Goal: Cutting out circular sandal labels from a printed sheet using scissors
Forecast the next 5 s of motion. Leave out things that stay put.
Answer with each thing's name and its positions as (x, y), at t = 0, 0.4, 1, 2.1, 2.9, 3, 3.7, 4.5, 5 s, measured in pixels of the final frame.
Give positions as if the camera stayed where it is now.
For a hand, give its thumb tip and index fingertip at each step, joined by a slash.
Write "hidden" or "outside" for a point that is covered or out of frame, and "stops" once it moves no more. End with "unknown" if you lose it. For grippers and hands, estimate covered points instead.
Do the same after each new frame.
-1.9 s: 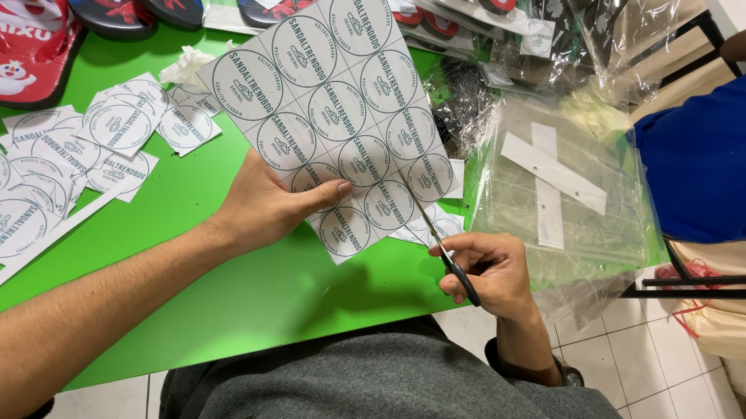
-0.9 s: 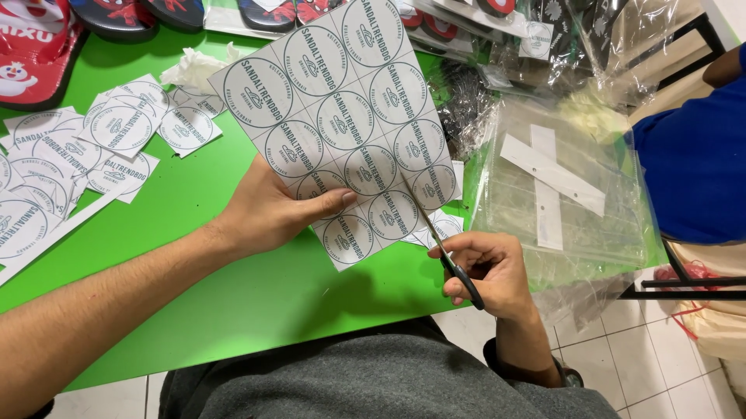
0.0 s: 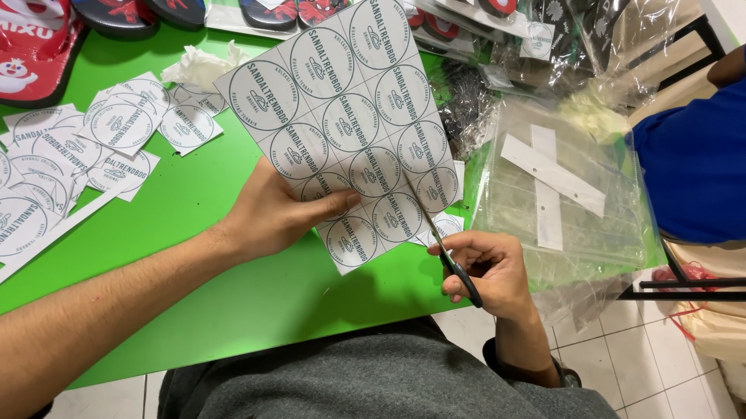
printed sheet of circular labels: (347, 132) (347, 130) (348, 131) (349, 132) (354, 138) (353, 138) (357, 143) (359, 146) (360, 152)
left hand: (352, 197)/(357, 174) (350, 194)/(351, 171) (351, 194)/(354, 174) (352, 199)/(355, 178) (358, 206)/(360, 187) (358, 206)/(361, 188) (357, 212)/(362, 196) (361, 211)/(365, 195) (367, 215)/(371, 205)

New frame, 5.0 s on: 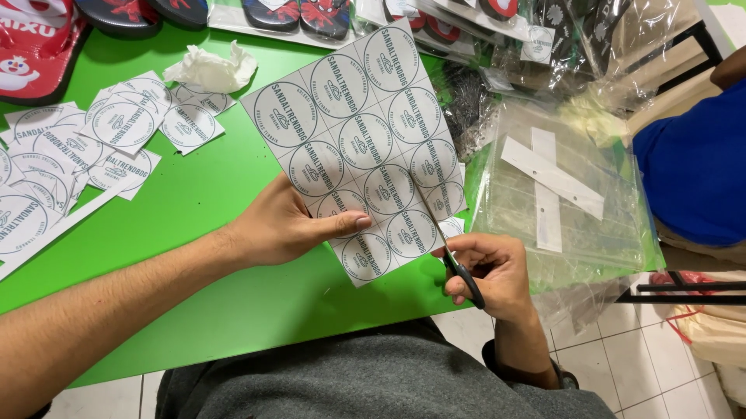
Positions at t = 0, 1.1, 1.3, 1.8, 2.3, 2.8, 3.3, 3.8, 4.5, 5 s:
printed sheet of circular labels: (364, 154) (367, 161) (371, 164) (370, 162) (373, 165) (373, 166) (373, 173) (372, 172) (376, 182) (374, 181)
left hand: (370, 216)/(374, 207) (371, 219)/(375, 207) (371, 224)/(379, 215) (371, 224)/(380, 216) (373, 226)/(382, 216) (373, 227)/(382, 216) (363, 211)/(366, 206) (359, 204)/(364, 201) (368, 211)/(375, 208) (368, 214)/(380, 209)

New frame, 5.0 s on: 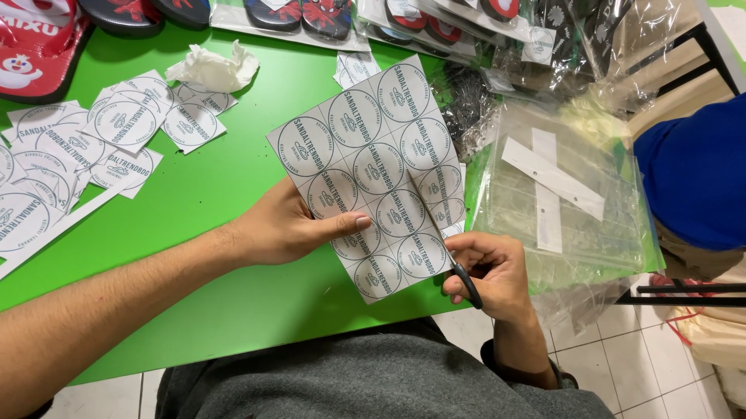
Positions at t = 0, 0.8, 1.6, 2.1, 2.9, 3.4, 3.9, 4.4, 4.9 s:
printed sheet of circular labels: (375, 180) (377, 180) (375, 187) (376, 192) (377, 198) stops
black-handled scissors: (450, 256) (449, 256) (449, 257) (448, 259) (443, 253) (440, 253) (468, 299) (466, 295) (467, 292)
left hand: (369, 214)/(381, 208) (371, 213)/(381, 209) (366, 219)/(376, 220) (369, 221)/(381, 222) (369, 225)/(378, 230) (368, 232)/(373, 234) (372, 233)/(378, 230) (369, 234)/(382, 230) (370, 236)/(385, 230)
right hand: (445, 284)/(443, 247) (442, 285)/(442, 249) (443, 291)/(442, 250) (442, 290)/(440, 252) (443, 291)/(437, 251) (442, 290)/(435, 250) (432, 278)/(427, 248) (424, 283)/(423, 246) (429, 275)/(428, 243)

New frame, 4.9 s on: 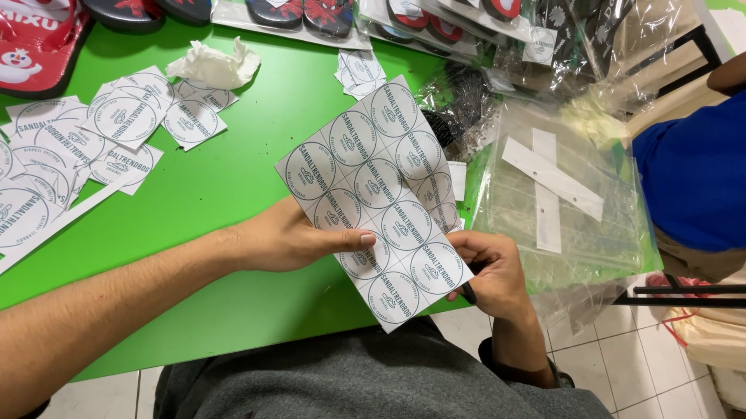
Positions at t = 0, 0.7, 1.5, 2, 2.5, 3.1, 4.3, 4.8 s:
black-handled scissors: (467, 291) (466, 288) (468, 291) (470, 296) (465, 286) (458, 273) (447, 254) (445, 250)
left hand: (371, 234)/(386, 229) (373, 232)/(386, 231) (366, 221)/(381, 225) (365, 221)/(382, 231) (363, 222)/(379, 233) (366, 225)/(379, 234) (367, 226)/(381, 232) (369, 214)/(382, 225)

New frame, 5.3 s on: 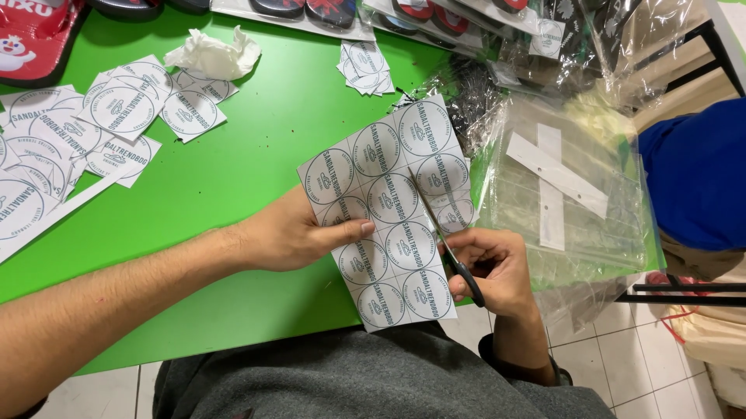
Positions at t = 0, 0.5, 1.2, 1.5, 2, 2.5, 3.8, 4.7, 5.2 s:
left hand: (371, 220)/(387, 223) (370, 222)/(388, 223) (369, 221)/(387, 223) (367, 226)/(385, 226) (371, 228)/(394, 226) (367, 207)/(385, 211) (362, 191)/(383, 203) (360, 206)/(378, 226) (361, 210)/(378, 227)
right hand: (448, 285)/(442, 247) (444, 283)/(441, 246) (445, 282)/(442, 246) (439, 269)/(437, 240) (439, 270)/(436, 240) (444, 280)/(438, 246) (444, 290)/(437, 248) stops

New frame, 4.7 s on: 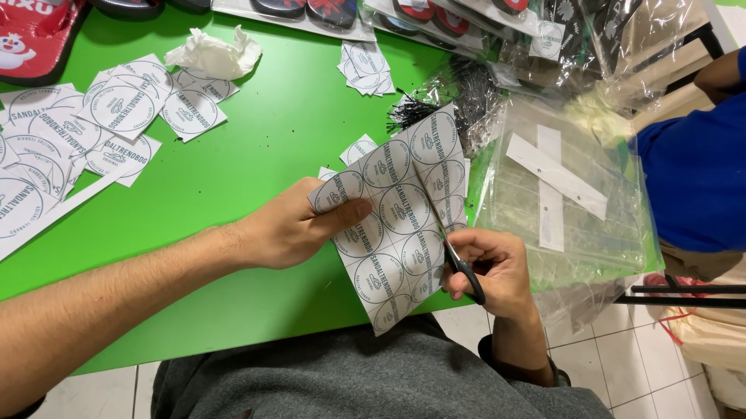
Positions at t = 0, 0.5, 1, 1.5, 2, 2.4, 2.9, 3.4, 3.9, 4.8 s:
left hand: (361, 206)/(379, 227) (362, 210)/(379, 228) (370, 211)/(385, 233) (366, 211)/(380, 225) (364, 213)/(380, 222) (366, 218)/(380, 233) (365, 213)/(375, 232) (365, 208)/(373, 225) (367, 208)/(377, 229) (369, 218)/(380, 242)

